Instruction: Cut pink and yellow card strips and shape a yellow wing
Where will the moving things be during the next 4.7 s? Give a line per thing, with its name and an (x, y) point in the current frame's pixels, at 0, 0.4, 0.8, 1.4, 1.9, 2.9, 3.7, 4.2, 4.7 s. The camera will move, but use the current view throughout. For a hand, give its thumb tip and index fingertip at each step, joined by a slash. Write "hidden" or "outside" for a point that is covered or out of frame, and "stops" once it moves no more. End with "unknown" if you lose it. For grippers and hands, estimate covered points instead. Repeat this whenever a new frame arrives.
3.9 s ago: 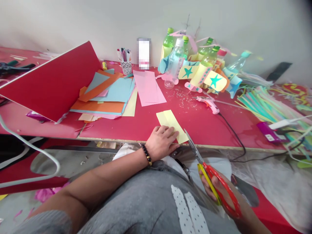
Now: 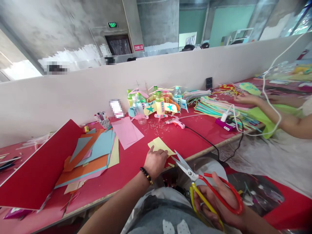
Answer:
red and yellow scissors: (195, 177) (191, 174) (191, 173) (188, 168) (185, 164) (187, 165) (188, 167) (190, 166) (190, 164)
wide yellow card piece: (161, 147) (164, 149) (164, 148) hidden hidden (171, 152) (176, 156) (180, 159) (180, 161)
left hand: (167, 155)/(169, 154) (166, 159)/(170, 157) (170, 161)/(169, 151) unknown
right hand: (210, 173)/(198, 197) (206, 170)/(192, 190) (205, 170)/(190, 187) (202, 167)/(187, 183) (199, 162)/(185, 176) (203, 165)/(187, 179) (205, 167)/(188, 180) (207, 167)/(191, 181) (208, 166)/(190, 179)

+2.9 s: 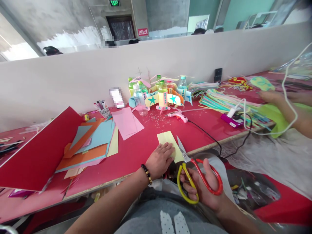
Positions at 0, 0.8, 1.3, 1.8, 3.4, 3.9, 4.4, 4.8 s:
red and yellow scissors: (188, 160) (188, 162) (191, 161) (191, 160) (198, 167) (202, 166) (189, 136) (186, 137)
wide yellow card piece: (172, 146) (176, 149) (180, 153) (180, 155) (169, 143) (165, 147) (165, 147) (152, 128)
narrow yellow card strip: hidden hidden hidden hidden (158, 131) (156, 143) (136, 130) (135, 129)
left hand: (173, 158)/(176, 149) (175, 149)/(173, 138) (180, 154)/(177, 141) (180, 156)/(178, 143) (173, 151)/(167, 132) (155, 143)/(158, 141) (131, 124)/(131, 126) (130, 125)/(130, 126)
right hand: (205, 161)/(186, 174) (206, 163)/(187, 175) (209, 163)/(190, 176) (209, 162)/(190, 174) (196, 181)/(196, 179) (198, 178)/(199, 174) (191, 140)/(194, 132) (152, 138)/(154, 130)

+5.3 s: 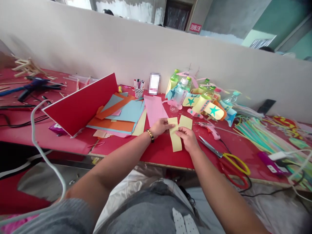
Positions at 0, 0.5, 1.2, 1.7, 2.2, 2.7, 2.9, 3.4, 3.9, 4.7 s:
narrow yellow card strip: (175, 135) (176, 136) (175, 137) (176, 134) (174, 130) (177, 129) (177, 128) (178, 128) (176, 130) (173, 131)
left hand: (176, 125)/(172, 126) (176, 129)/(173, 127) (178, 129)/(172, 131) (179, 137)/(173, 134) (173, 128)/(171, 129) (177, 131)/(172, 130) (177, 129)/(170, 129) (176, 128)/(168, 128) (176, 130)/(168, 129) (170, 127)/(165, 128)
right hand: (176, 131)/(175, 131) (180, 131)/(180, 129) (178, 129)/(178, 129) (180, 128)/(181, 129) (179, 128)/(180, 129) (182, 127)/(183, 128) (182, 126)/(183, 128) (182, 126)/(183, 129) (183, 126)/(183, 129) (180, 132)/(180, 136)

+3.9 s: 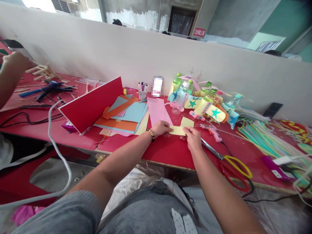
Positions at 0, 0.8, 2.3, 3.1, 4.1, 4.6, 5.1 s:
wide yellow card piece: (187, 124) (187, 124) (170, 133) (173, 144) (166, 151) (169, 151) (172, 151)
narrow yellow card strip: (177, 131) (174, 132) (176, 153) (176, 153) (178, 157) (183, 156) (172, 167)
left hand: (176, 130)/(169, 130) (171, 128)/(166, 128) (168, 142)/(173, 144) (165, 157)/(172, 156) (164, 168)/(168, 161) (165, 168)/(169, 162) (171, 169)/(173, 159)
right hand: (183, 127)/(184, 130) (181, 133)/(181, 137) (213, 160)/(212, 151) (230, 171)/(228, 161) (185, 171)/(183, 165) (193, 165)/(190, 162) (179, 166)/(176, 165)

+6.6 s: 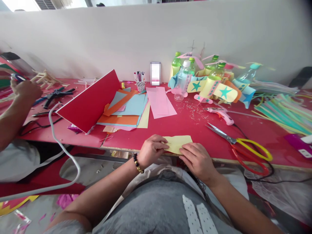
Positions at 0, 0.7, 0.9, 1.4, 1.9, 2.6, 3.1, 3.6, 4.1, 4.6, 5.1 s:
wide yellow card piece: (177, 144) (174, 144) (172, 144) (171, 145) (170, 145) (169, 142) (169, 141) (169, 141) (170, 145) (169, 142) (169, 141)
left hand: (164, 147)/(170, 149) (161, 149)/(164, 151) (159, 151)/(162, 152) (158, 154)/(161, 155) (158, 153)/(160, 154) (159, 146)/(159, 142) (158, 145)/(159, 138) (158, 144)/(160, 140) (158, 150)/(161, 153) (160, 147)/(157, 148) (159, 145)/(159, 140)
right hand: (182, 156)/(179, 151) (180, 155)/(176, 151) (181, 154)/(176, 152) (180, 156)/(175, 152) (177, 154)/(174, 149) (176, 143)/(177, 147) (174, 143)/(179, 144) (175, 144)/(177, 145) (179, 150)/(179, 152) (175, 144)/(180, 149) (174, 141)/(183, 143)

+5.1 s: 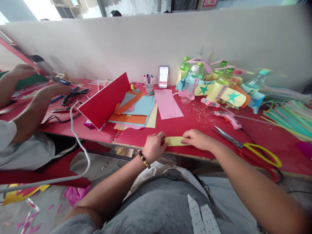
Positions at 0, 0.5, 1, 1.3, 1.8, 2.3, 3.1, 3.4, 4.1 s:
wide yellow card piece: (176, 141) (176, 143) (176, 144) (176, 144) (177, 142) (182, 140) (183, 139) (179, 142) (184, 140)
left hand: (166, 144)/(166, 139) (165, 148)/(168, 150) (165, 150)/(167, 152) (165, 150)/(167, 151) (166, 147)/(166, 142) (164, 146)/(166, 139) stops
right hand: (181, 141)/(190, 144) (187, 147)/(183, 148) (189, 147)/(183, 147) (187, 146)/(183, 147) (184, 144)/(184, 145) (182, 142)/(186, 142) (183, 141)/(183, 133) (183, 141)/(182, 143) (176, 160)/(178, 145)

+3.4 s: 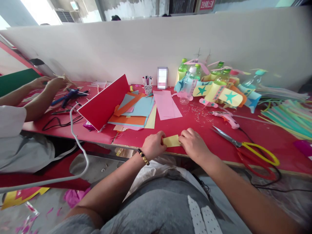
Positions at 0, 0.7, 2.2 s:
narrow yellow card strip: (171, 141) (170, 141) (159, 127)
left hand: (163, 145)/(165, 139) (163, 145)/(165, 138) (159, 136)/(161, 126)
right hand: (182, 141)/(181, 143) (175, 160)/(177, 145) (172, 159)/(176, 145)

